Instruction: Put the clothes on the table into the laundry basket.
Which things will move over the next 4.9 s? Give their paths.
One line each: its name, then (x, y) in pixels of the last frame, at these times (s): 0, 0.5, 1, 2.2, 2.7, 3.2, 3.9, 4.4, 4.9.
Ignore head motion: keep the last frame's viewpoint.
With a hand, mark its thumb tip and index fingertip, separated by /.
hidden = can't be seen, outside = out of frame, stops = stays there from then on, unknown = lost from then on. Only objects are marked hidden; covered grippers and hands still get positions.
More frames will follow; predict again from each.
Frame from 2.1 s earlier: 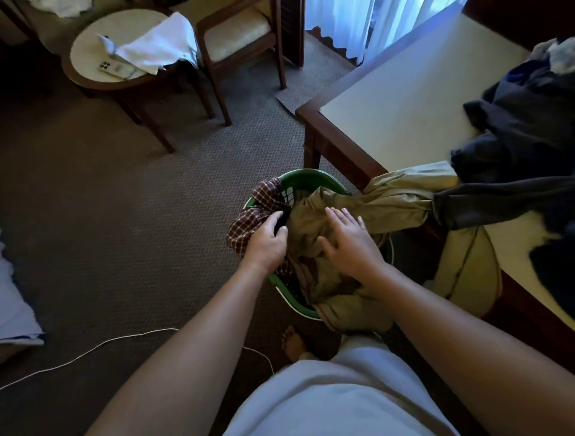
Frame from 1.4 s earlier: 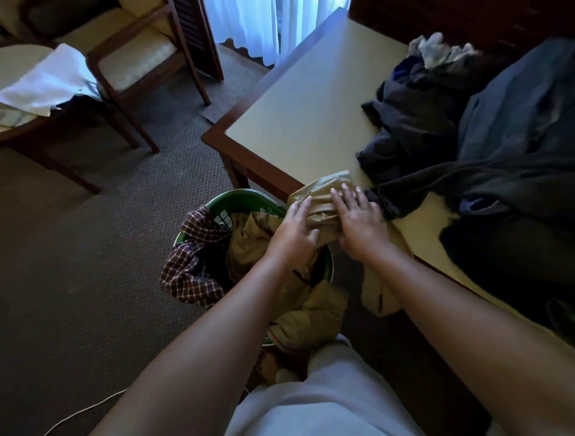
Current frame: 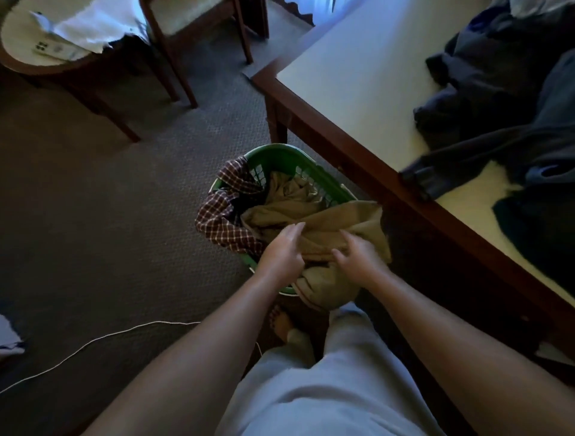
khaki trousers: (319, 238) (318, 235) (308, 235) (304, 240) (304, 240) (304, 240) (304, 240) (304, 240) (314, 246)
maroon checked shirt: (226, 211) (226, 211) (226, 211) (228, 204) (232, 211) (246, 204) (266, 216) (268, 227) (265, 225)
left hand: (294, 250)/(301, 221) (345, 289)/(342, 244) (324, 278)/(330, 265) (221, 219)/(200, 208) (214, 222)/(211, 224) (229, 189)/(224, 188) (254, 208)/(238, 199) (264, 212)/(239, 199) (285, 236)/(265, 216)
right hand: (332, 251)/(341, 230) (354, 258)/(373, 242) (334, 287)/(338, 284) (236, 219)/(240, 195) (224, 207)/(227, 189) (227, 175)/(224, 159) (275, 206)/(270, 205) (264, 218)/(258, 190) (290, 234)/(274, 208)

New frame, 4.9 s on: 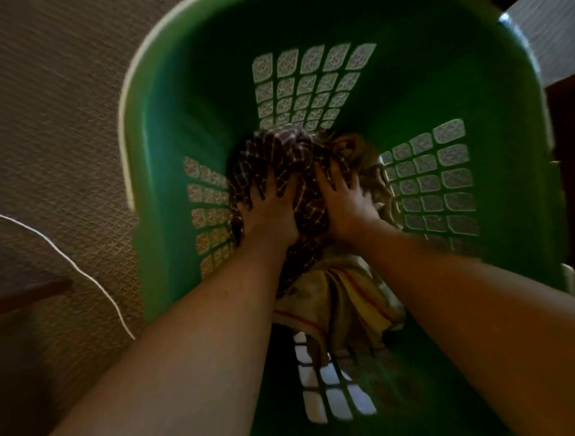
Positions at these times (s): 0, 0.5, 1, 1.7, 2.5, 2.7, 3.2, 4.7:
khaki trousers: (341, 283) (326, 261) (343, 287) (338, 208) (373, 322) stops
maroon checked shirt: (283, 180) (280, 179) (286, 189) (280, 191) (305, 285) stops
left hand: (305, 230)/(294, 168) (291, 218)/(288, 180) (319, 273)/(299, 210) (302, 276)/(291, 228) (381, 344)/(362, 197) unknown
right hand: (316, 229)/(319, 164) (310, 206)/(306, 171) (337, 287)/(323, 212) (333, 266)/(320, 221) (398, 307)/(447, 192) unknown

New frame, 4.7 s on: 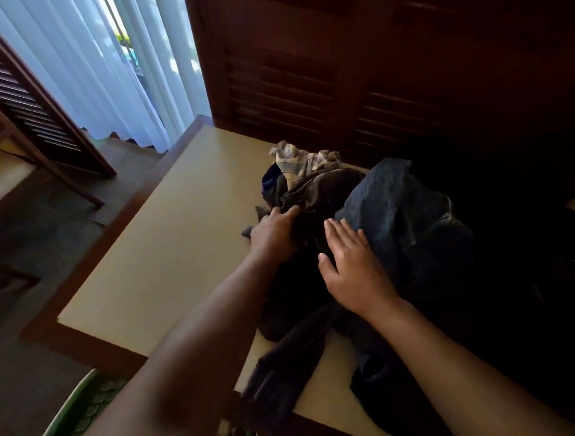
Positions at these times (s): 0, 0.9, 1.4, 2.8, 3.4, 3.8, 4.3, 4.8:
dark drawstring shorts: (292, 247) (225, 250) (224, 248) outside hidden outside outside outside
light plaid shirt: (304, 162) (295, 180) (303, 192) (272, 342) outside outside outside outside
left hand: (304, 238)/(299, 208) (240, 216)/(231, 192) (254, 238)/(240, 202) outside/(122, 407) unknown
right hand: (321, 252)/(327, 216) (267, 204)/(279, 169) (273, 214)/(276, 181) (306, 371)/(281, 349) outside outside outside outside

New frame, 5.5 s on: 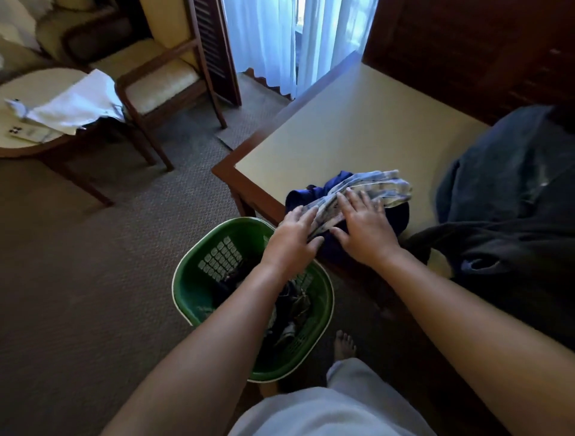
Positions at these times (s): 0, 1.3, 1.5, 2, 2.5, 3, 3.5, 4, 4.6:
light plaid shirt: (355, 198) (277, 248) (265, 254) (265, 299) (290, 297) stops
royal blue garment: (337, 216) (298, 261) (274, 292) (256, 324) (317, 314) stops
dark grey long-sleeved top: (503, 252) (503, 252) (503, 252) (503, 252) (503, 252) (503, 252) (503, 252) outside outside
left hand: (323, 236)/(315, 201) (272, 261)/(268, 237) (246, 276)/(246, 248) (235, 302)/(236, 277) (266, 273)/(266, 247) (511, 231)/(507, 194) outside outside outside
right hand: (329, 227)/(339, 189) (301, 260)/(290, 230) (279, 279)/(270, 238) (271, 304)/(269, 273) (278, 287)/(283, 249) (508, 257)/(529, 224) outside outside outside

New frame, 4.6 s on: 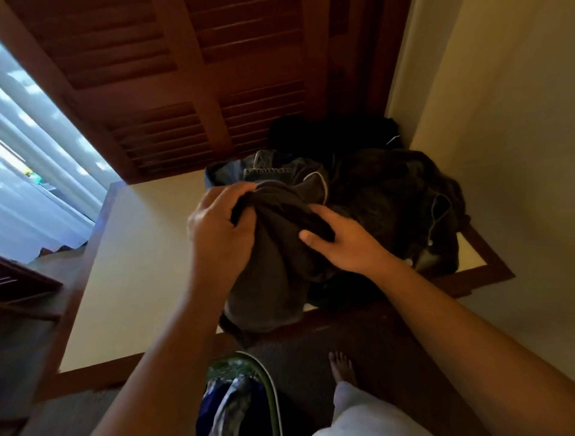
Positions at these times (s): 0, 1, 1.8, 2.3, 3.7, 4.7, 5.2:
dark grey long-sleeved top: (274, 252) (284, 226) (236, 206) (273, 217) (304, 188) (299, 204) (275, 183)
black trousers with white trim: (337, 135) (337, 135) (337, 135) (337, 135) (332, 124) (337, 132) (340, 103)
left hand: (245, 207)/(250, 185) (289, 206)/(280, 175) (214, 179)/(192, 157) (274, 188)/(258, 155) (310, 139)/(301, 128) (309, 171)/(305, 151) (284, 148)/(270, 128)
right hand: (301, 234)/(302, 208) (330, 174)/(326, 159) (278, 162)/(285, 155) (321, 190)/(315, 170) (317, 145)/(333, 129) (342, 156)/(345, 152) (325, 108)/(326, 110)

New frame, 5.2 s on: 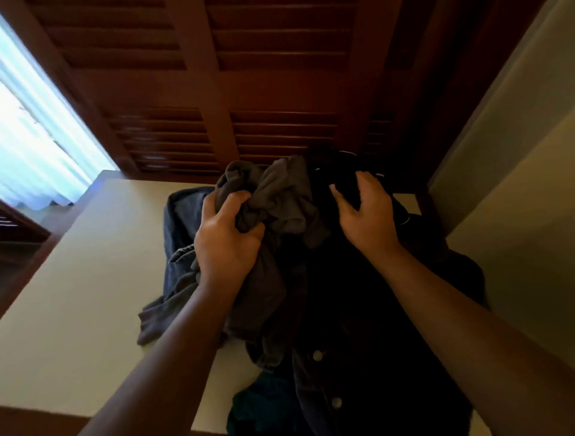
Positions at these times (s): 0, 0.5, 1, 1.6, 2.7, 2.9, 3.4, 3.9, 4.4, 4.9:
dark grey long-sleeved top: (261, 238) (153, 297) outside outside outside stops
black trousers with white trim: (346, 202) outside hidden hidden hidden hidden hidden outside outside hidden
left hand: (260, 225)/(248, 195) (80, 335)/(29, 301) outside outside outside outside outside (198, 432)/(184, 397) outside outside
right hand: (333, 186)/(337, 185) (156, 258)/(159, 237) outside outside outside outside outside/(141, 434) (247, 370)/(229, 344) outside outside

